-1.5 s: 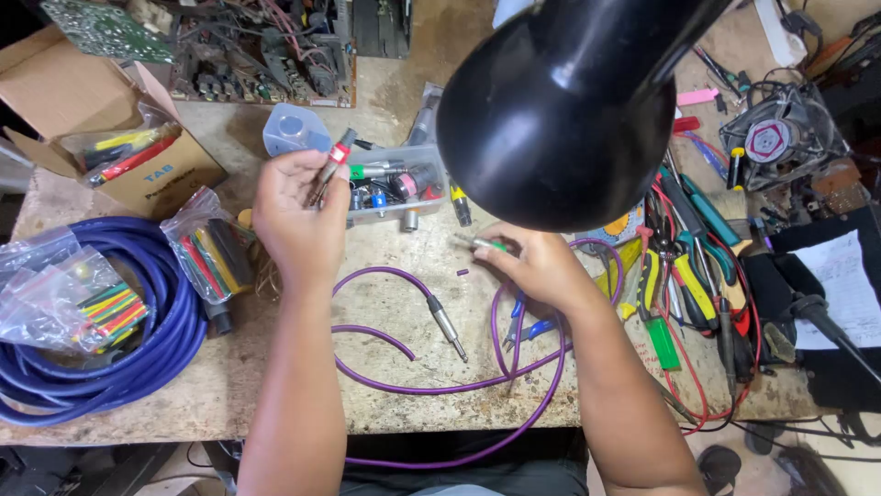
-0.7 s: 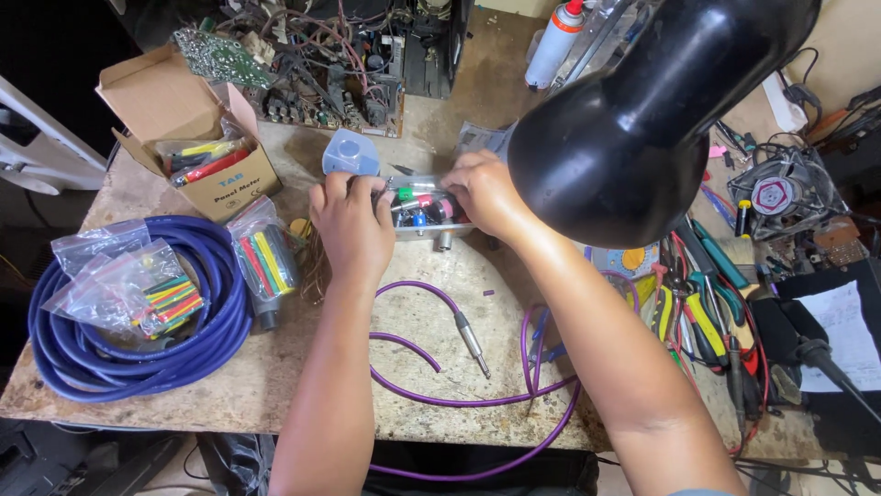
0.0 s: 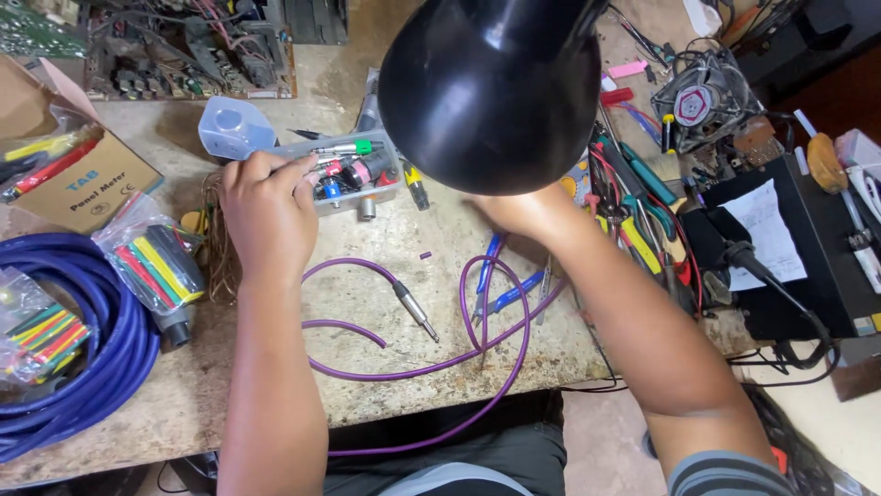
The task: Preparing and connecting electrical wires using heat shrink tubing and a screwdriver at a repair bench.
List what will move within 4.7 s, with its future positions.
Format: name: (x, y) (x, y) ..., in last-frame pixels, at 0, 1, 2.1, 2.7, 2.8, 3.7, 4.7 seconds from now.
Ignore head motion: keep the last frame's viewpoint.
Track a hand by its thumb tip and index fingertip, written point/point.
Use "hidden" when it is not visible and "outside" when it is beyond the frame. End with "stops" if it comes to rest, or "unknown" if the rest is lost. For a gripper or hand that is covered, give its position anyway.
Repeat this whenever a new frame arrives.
metal audio plug with red ring: (319, 174) hidden (284, 152) stops
clear plastic box of connectors: (344, 172) (343, 166) (317, 159) stops
small clear printed connector bag: hidden hidden (401, 239) (427, 234) (427, 235) (408, 219) (412, 228)
silver XLR connector shell: hidden hidden (369, 246) (399, 228) (403, 229) (408, 203) (408, 203)
black connector boot: hidden hidden (383, 273) hidden hidden (383, 216) (383, 216)
yellow utility knife: (575, 232) (575, 232) (575, 232) (575, 232) (575, 232) (575, 232) (579, 258)
left hand: (310, 180)/(313, 166) (347, 203)/(347, 161) (373, 197)/(374, 180) (410, 252)/(415, 220) (405, 246)/(413, 217) (430, 277)/(425, 270) (387, 240)/(394, 233)
right hand: (436, 183)/(448, 155) (399, 139)/(397, 126) (467, 215)/(469, 210) (553, 297)/(556, 284) (571, 295)/(573, 285) (550, 273)/(550, 254) (559, 297)/(564, 283)

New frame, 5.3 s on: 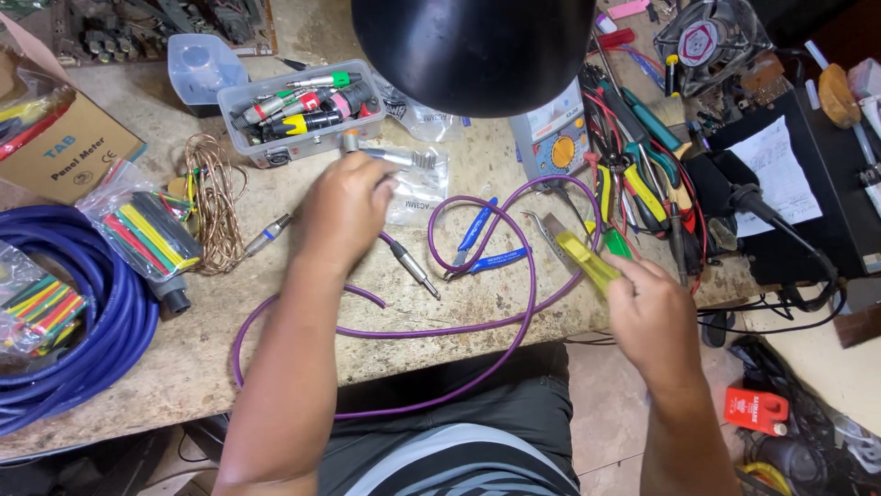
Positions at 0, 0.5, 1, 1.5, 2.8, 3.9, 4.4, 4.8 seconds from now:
small clear printed connector bag: (410, 183) (411, 187) (408, 177) (414, 174) (432, 170) (403, 177) (410, 163) (419, 172)
silver XLR connector shell: (402, 158) (394, 160) (383, 158) (409, 162) hidden hidden hidden hidden
yellow utility knife: (584, 256) (502, 199) (469, 182) (493, 140) hidden hidden hidden hidden
left hand: (389, 188)/(395, 176) (395, 206)/(396, 166) (397, 208)/(397, 167) (433, 220)/(432, 191) (396, 157)/(403, 134) (373, 150)/(370, 139) (399, 157)/(385, 129) (410, 163)/(400, 137)
right hand: (621, 288)/(597, 265) (528, 204)/(512, 191) (501, 184)/(487, 174) (531, 178)/(509, 134) (462, 144)/(450, 132) (404, 200)/(397, 156) (430, 150)/(423, 137) (422, 161)/(421, 144)

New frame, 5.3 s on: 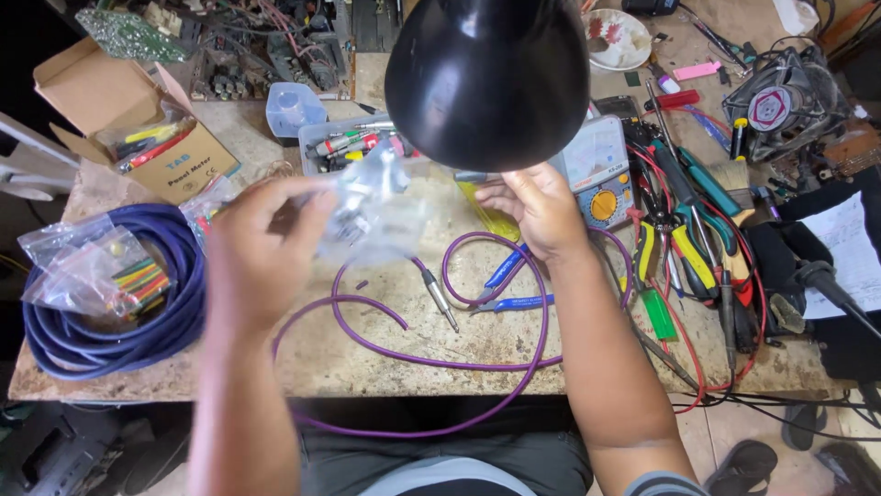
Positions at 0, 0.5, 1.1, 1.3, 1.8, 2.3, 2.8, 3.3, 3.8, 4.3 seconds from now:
silver XLR connector shell: hidden (476, 194) (446, 200) (442, 195) (424, 204) (422, 213) (415, 217) (408, 216) (414, 212) (419, 209)
black connector boot: hidden (481, 224) (454, 233) (453, 215) (455, 209) (445, 217) (446, 222) (453, 216) (456, 202) (456, 211)
left hand: (330, 196)/(328, 192) (276, 374)/(270, 326) (446, 199)/(456, 179) (442, 199)/(442, 179) (430, 201)/(419, 190) (430, 209)/(419, 201) (425, 211)/(416, 211) (415, 204)/(409, 208) (427, 212)/(419, 198) (383, 309)/(387, 292)
right hand: (507, 168)/(495, 161) (482, 190)/(475, 177) (454, 210)/(438, 233) (447, 219)/(437, 225) (443, 225)/(449, 193) (448, 207)/(436, 214) (437, 234)/(436, 209) (442, 235)/(442, 205) (454, 213)/(454, 183) (467, 203)/(469, 201)

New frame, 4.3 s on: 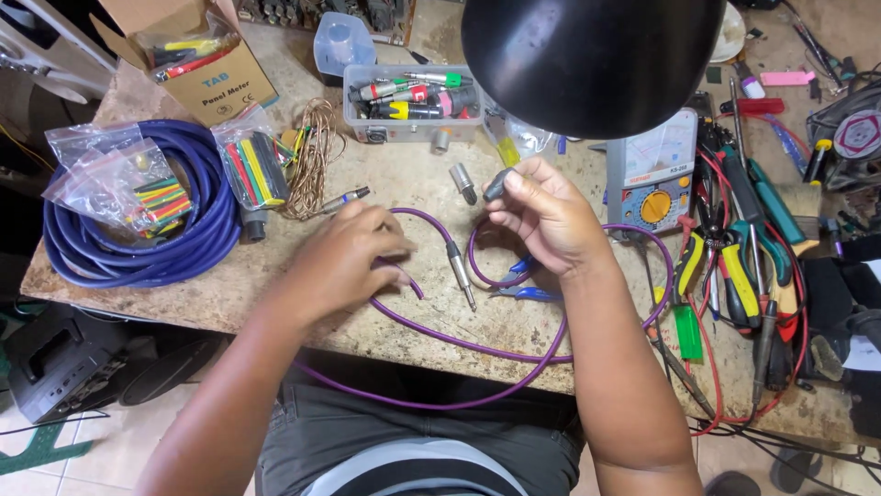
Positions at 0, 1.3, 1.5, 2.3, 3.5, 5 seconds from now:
black connector boot: (497, 185) (468, 196) (466, 191) (458, 202) (454, 210) (444, 220)
left hand: (402, 273)/(409, 256) (433, 201)/(439, 194) (430, 198)/(435, 190) (429, 210)/(438, 199) (435, 215)/(437, 206) (432, 227)/(434, 214)
right hand: (511, 177)/(514, 176) (480, 201)/(467, 181) (476, 197)/(469, 171) (465, 204)/(455, 186) (456, 216)/(446, 196) (450, 230)/(446, 208)

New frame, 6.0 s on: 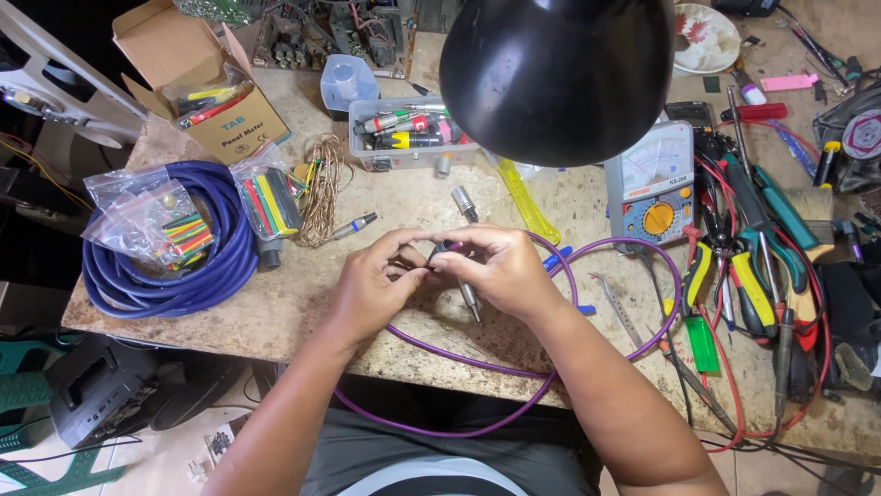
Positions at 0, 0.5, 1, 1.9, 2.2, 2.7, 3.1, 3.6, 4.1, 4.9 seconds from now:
silver XLR connector shell: (463, 200) (463, 200) (463, 200) (480, 201) (458, 199) (459, 202) (454, 203) (446, 202) (443, 199) (405, 190)
black connector boot: (438, 252) (436, 257) (420, 280) hidden hidden hidden hidden hidden hidden hidden
left hand: (429, 273)/(429, 235) (444, 261)/(443, 237) (426, 283)/(429, 261) (414, 182)/(412, 180) (465, 205)/(453, 190) (454, 198)/(448, 193) (450, 196)/(447, 202) (443, 192)/(442, 200) (450, 198)/(438, 202) (399, 181)/(418, 170)
right hand: (435, 261)/(437, 237) (445, 240)/(437, 246) (511, 189)/(501, 194) (474, 212)/(478, 188) (460, 215)/(469, 191) (453, 213)/(464, 190) (453, 214)/(465, 197) (456, 212)/(468, 203) (462, 211)/(456, 202) (464, 209)/(456, 212)

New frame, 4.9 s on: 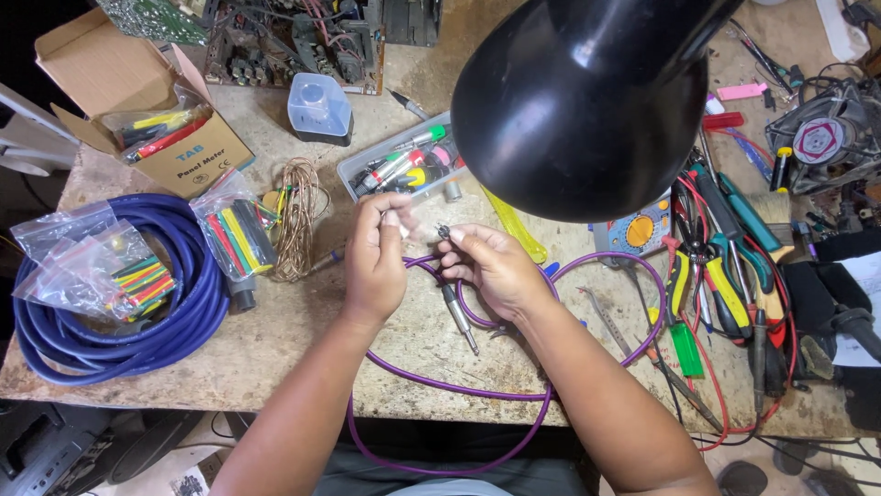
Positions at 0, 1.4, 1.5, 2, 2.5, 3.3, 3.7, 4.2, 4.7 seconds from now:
silver XLR connector shell: (396, 223) hidden hidden hidden hidden hidden (371, 271) (403, 273) (431, 275)
purple cable with jack plug: (456, 387) (456, 387) (456, 387) (456, 387) (456, 387) (456, 387) (456, 387) (473, 398) (475, 400)
small black connector pin insert: (443, 231) (395, 229) (395, 228) (396, 228) (397, 226) (390, 235) stops
left hand: (389, 213)/(408, 201) (379, 219)/(387, 212) (378, 222)/(386, 212) (379, 217)/(388, 213) (382, 215)/(393, 210) (369, 252)/(382, 215) (393, 275)/(366, 229) (448, 268)/(450, 264) (436, 298)/(437, 291)
right hand: (454, 234)/(444, 236) (397, 236)/(405, 231) (396, 236)/(405, 229) (397, 233)/(404, 228) (397, 231)/(405, 226) (465, 255)/(460, 240) (436, 306)/(434, 256) (467, 316)/(465, 298) (452, 293)/(454, 266)

